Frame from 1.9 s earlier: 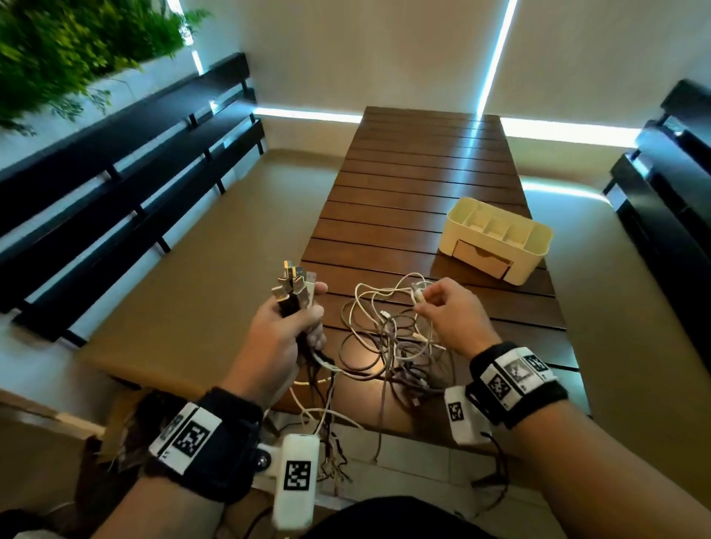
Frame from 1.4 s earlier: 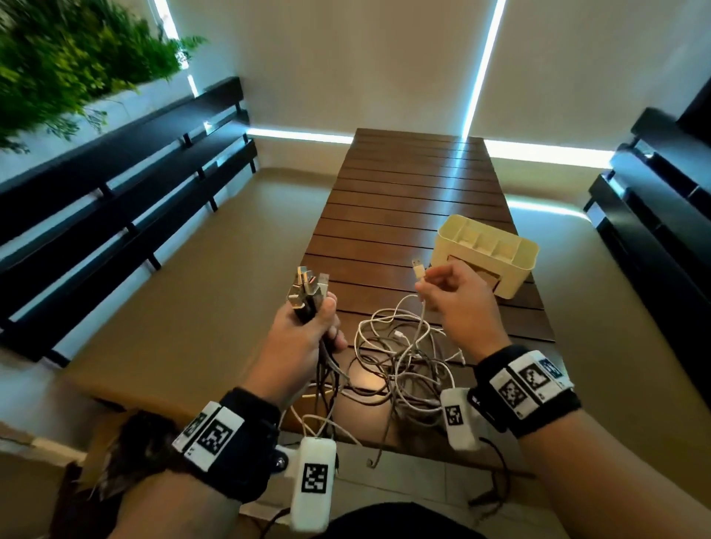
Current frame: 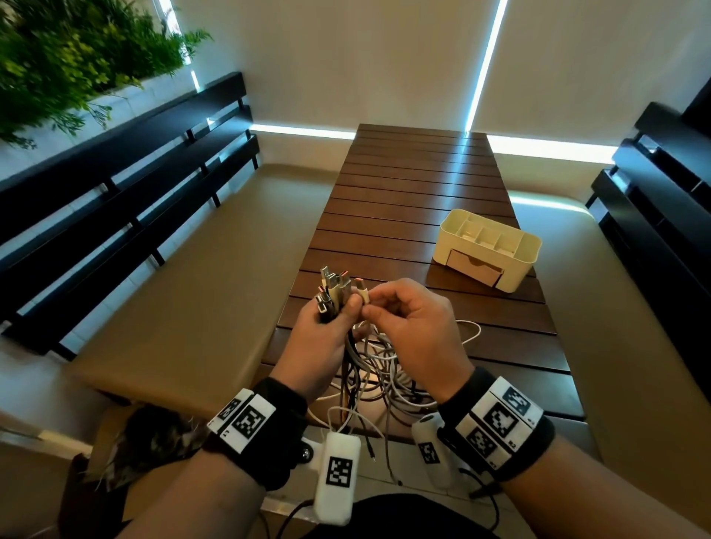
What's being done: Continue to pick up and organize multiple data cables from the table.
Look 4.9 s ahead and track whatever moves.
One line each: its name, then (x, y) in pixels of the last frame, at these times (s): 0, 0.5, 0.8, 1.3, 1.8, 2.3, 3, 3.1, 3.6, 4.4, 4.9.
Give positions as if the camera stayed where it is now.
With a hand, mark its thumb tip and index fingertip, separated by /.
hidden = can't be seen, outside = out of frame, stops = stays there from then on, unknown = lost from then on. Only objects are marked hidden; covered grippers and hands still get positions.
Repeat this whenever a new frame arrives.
bundle of data cables: (336, 302) (345, 303) (333, 288) (327, 286) (317, 289) (313, 306) (327, 290) (325, 286) (279, 270) (301, 250) (304, 307)
white data cable: (361, 298) (363, 299) (356, 324) (350, 328) (348, 352) (344, 357) (356, 331) (358, 327) (365, 310) (364, 259) (359, 283)
left hand: (359, 298)/(371, 294) (364, 299)/(374, 302) (355, 284)/(361, 299) (348, 282)/(361, 299) (341, 285)/(346, 294) (337, 303)/(339, 313) (348, 284)/(360, 295) (347, 280)/(357, 292) (306, 265)/(303, 277) (337, 253)/(328, 271) (335, 307)/(329, 310)
right hand: (365, 307)/(366, 295) (381, 301)/(374, 290) (367, 326)/(360, 322) (356, 341)/(348, 331) (367, 398)/(358, 364) (374, 378)/(385, 349) (357, 331)/(349, 313) (349, 332)/(349, 313) (407, 303)/(406, 306) (388, 294)/(383, 303) (392, 283)/(388, 288)

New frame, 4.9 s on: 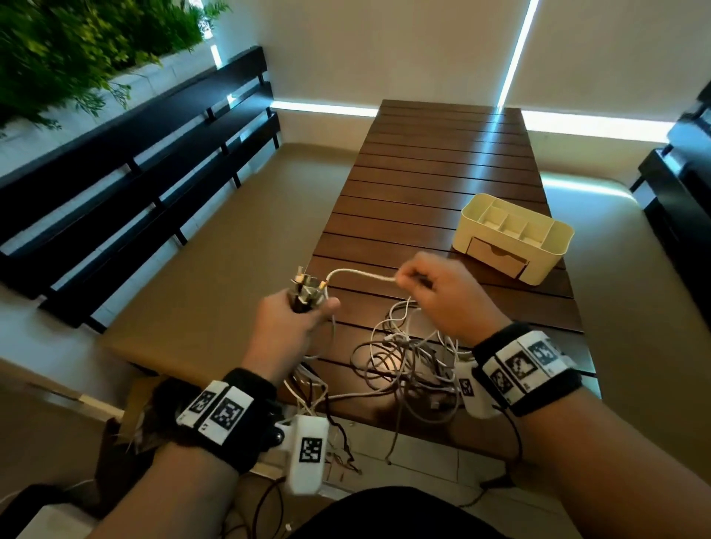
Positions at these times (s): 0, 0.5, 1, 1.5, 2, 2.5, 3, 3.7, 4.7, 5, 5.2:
bundle of data cables: (306, 298) (350, 286) (279, 254) (297, 287) (368, 288) (313, 269) (392, 273) (354, 248) (343, 239) (329, 254) (286, 243)
white data cable: (364, 275) (372, 285) (366, 237) (368, 274) (396, 290) (394, 263) (416, 277) (404, 256) (401, 253) (403, 241) (386, 253)
left hand: (338, 299)/(332, 302) (376, 295)/(363, 306) (311, 254)/(304, 270) (318, 292)/(312, 302) (398, 298)/(384, 305) (335, 269)/(322, 288) (412, 282)/(410, 275) (387, 251)/(378, 255) (374, 240)/(363, 258) (357, 252)/(345, 272) (322, 239)/(312, 261)
right hand: (400, 275)/(395, 281) (384, 283)/(377, 285) (419, 273)/(410, 279) (411, 289)/(406, 299) (397, 293)/(392, 293) (445, 258)/(438, 262) (409, 285)/(401, 290) (412, 285)/(408, 290) (423, 281)/(418, 284) (462, 231)/(456, 235) (455, 269)/(451, 277)

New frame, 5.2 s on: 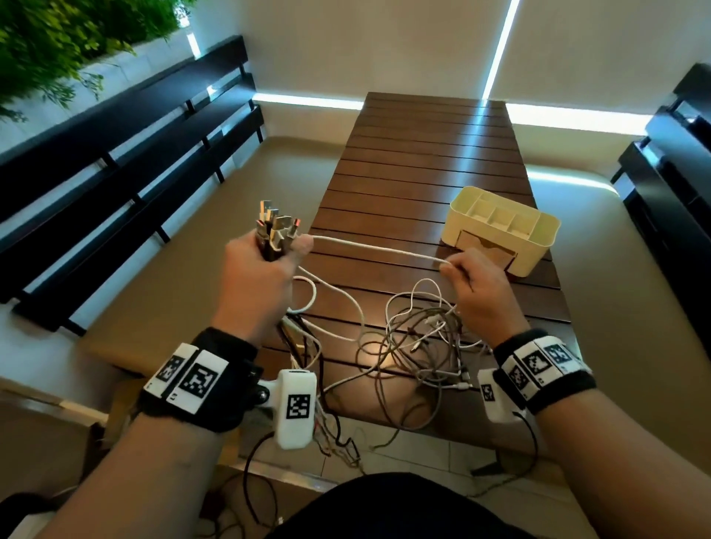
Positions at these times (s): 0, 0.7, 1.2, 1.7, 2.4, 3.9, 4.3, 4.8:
bundle of data cables: (274, 239) (250, 290) (236, 331) (166, 318) (163, 333) (294, 307) (297, 310) (328, 315)
white data cable: (378, 248) (340, 289) (300, 327) (311, 463) (251, 481) hidden hidden hidden
dark data cable: hidden (344, 368) (344, 368) (344, 368) (344, 368) (344, 368) (344, 368) (382, 362)
left hand: (311, 235)/(301, 258) (285, 294)/(259, 320) (276, 342)/(252, 366) (208, 318)/(211, 326) (206, 332)/(200, 347) (324, 321)/(320, 322) (325, 324)/(321, 327) (359, 328)/(345, 331)
right hand: (446, 263)/(443, 270) (397, 333)/(395, 329) (305, 335)/(305, 301) (334, 461)/(355, 468) (358, 384)/(359, 377) (415, 375)/(415, 335) (418, 354)/(425, 360) (387, 363)/(390, 369)

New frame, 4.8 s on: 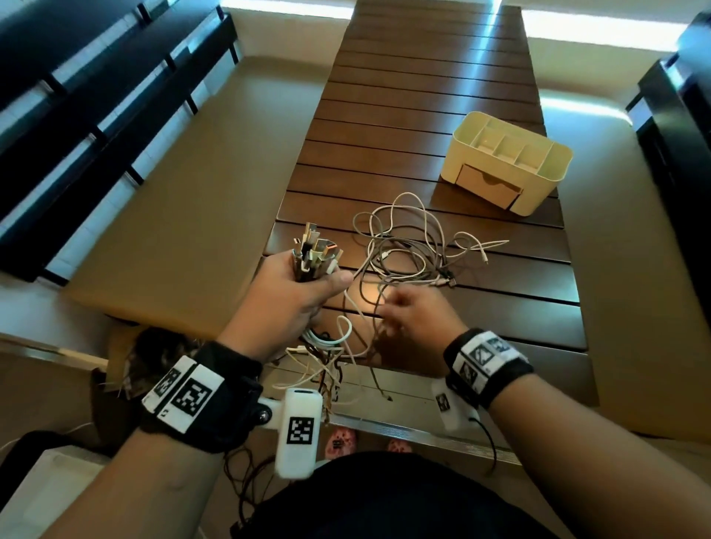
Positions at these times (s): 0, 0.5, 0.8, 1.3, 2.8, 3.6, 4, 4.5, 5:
bundle of data cables: (314, 261) (300, 266) (296, 276) (294, 270) (354, 221) (336, 200) (278, 172) (322, 201) (350, 185)
grey braided cable: (402, 267) (402, 267) (408, 277) (417, 267) (400, 274) (381, 279) (375, 262) (417, 230) (430, 193)
dark data cable: (375, 311) (367, 298) stops
left hand: (349, 275)/(335, 278) (337, 278)/(319, 287) (330, 287)/(316, 296) (329, 281)/(325, 287) (382, 218)/(393, 211) (367, 191)/(372, 208) (323, 163)/(323, 187) (361, 199)/(352, 213) (391, 194)/(383, 208)
right hand: (381, 309)/(383, 315) (435, 257)/(437, 254) (451, 288)/(454, 289) (470, 258)/(469, 262) (400, 226)/(395, 217) (370, 278)/(365, 255) (396, 275)/(396, 279) (422, 217)/(414, 215) (422, 213)/(411, 217)

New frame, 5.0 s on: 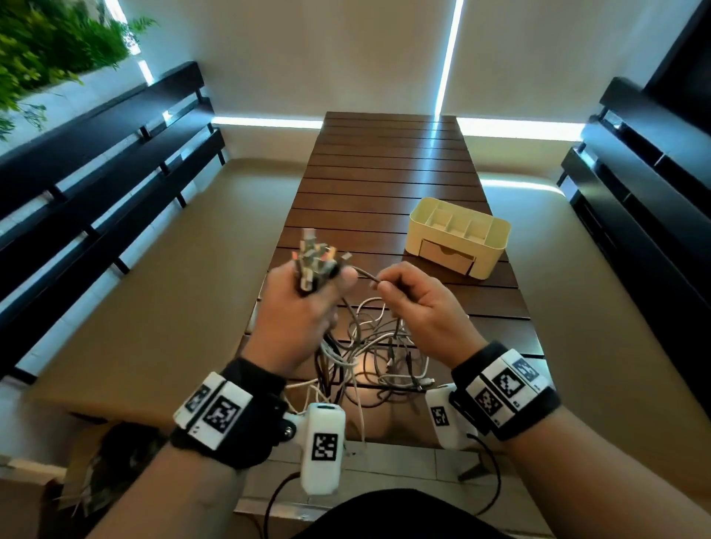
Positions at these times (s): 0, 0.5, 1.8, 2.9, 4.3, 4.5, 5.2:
bundle of data cables: (317, 270) (286, 271) (280, 270) (260, 264) (289, 293) (298, 295) (302, 296)
grey braided cable: (369, 277) (366, 243) (361, 267) (353, 284) (375, 279) (379, 291) (354, 311)
left hand: (350, 274)/(345, 286) (315, 269)/(310, 280) (311, 265)/(313, 265) (295, 262)/(293, 249) (315, 301)/(313, 302) (331, 303)/(323, 298) (336, 308)/(332, 302)
right hand: (380, 287)/(371, 291) (429, 209)/(425, 208) (413, 273)/(407, 279) (401, 275)/(396, 276) (447, 246)/(443, 254) (418, 258)/(414, 267) (373, 315)/(367, 329)

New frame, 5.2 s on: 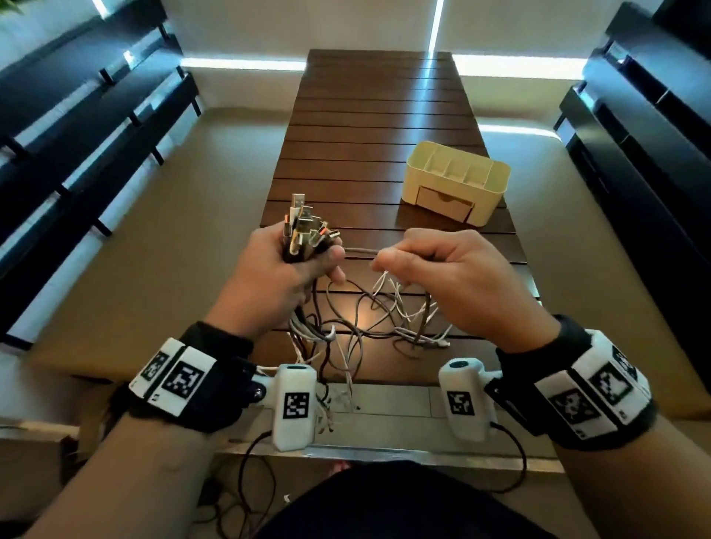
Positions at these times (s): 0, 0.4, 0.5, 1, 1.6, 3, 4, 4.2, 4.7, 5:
bundle of data cables: (304, 239) (254, 233) (249, 231) (270, 223) (263, 289) (264, 274) (263, 268) (277, 263) (301, 263) (302, 262)
grey braided cable: (361, 251) (348, 344) (350, 373) (309, 332) (305, 393) hidden hidden hidden hidden hidden
dark data cable: (358, 311) (358, 311) (358, 311) (358, 311) (347, 316) (372, 290) (348, 290) (339, 289) (350, 291) (336, 293)
left hand: (342, 249)/(336, 246) (288, 231)/(289, 240) (283, 228)/(281, 236) (316, 226)/(317, 235) (294, 282)/(293, 300) (294, 272)/(284, 288) (294, 258)/(294, 269) (307, 253)/(312, 254) (328, 260)/(341, 255) (332, 258)/(345, 256)
right hand: (383, 254)/(375, 268) (365, 355)/(381, 372) (371, 401)/(388, 412) (286, 372)/(282, 328) (370, 343)/(366, 335) (388, 299)/(385, 290) (339, 275)/(334, 271) (332, 277)/(330, 269) (341, 268)/(332, 258) (337, 271)/(331, 249)

